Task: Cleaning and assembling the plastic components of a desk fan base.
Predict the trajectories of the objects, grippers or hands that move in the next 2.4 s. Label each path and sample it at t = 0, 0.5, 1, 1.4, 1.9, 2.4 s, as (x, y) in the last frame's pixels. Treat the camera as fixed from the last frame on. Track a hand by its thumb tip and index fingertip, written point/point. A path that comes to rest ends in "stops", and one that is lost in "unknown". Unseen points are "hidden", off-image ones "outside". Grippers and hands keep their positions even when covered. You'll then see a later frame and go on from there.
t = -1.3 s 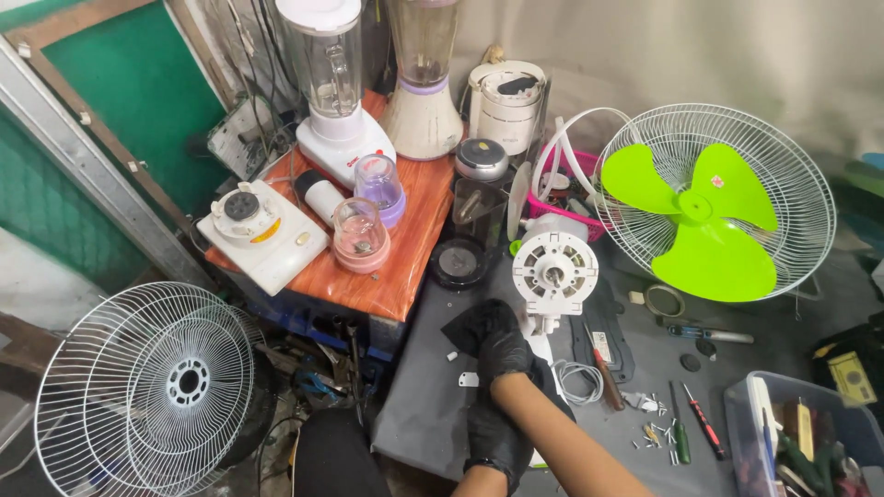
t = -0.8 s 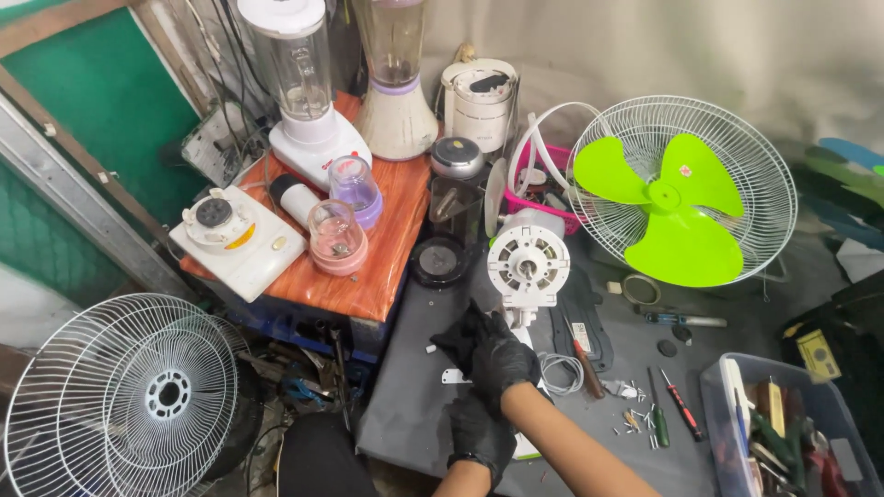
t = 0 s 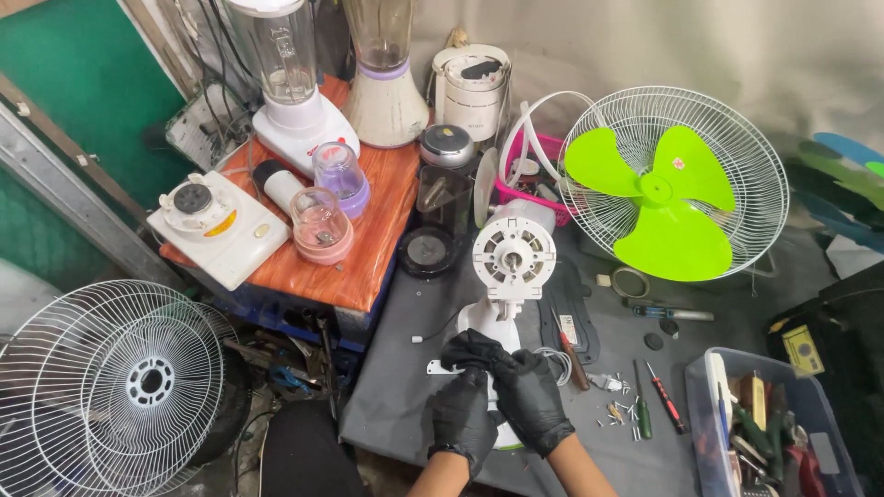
black cleaning cloth: (477, 352) (474, 348) (486, 341) (524, 386) (563, 395) (590, 386)
right hand: (504, 375)/(494, 366) (498, 377)/(480, 348) (506, 365)/(511, 320) (552, 362)/(534, 352) (578, 394)/(578, 378) (491, 369)/(532, 328)

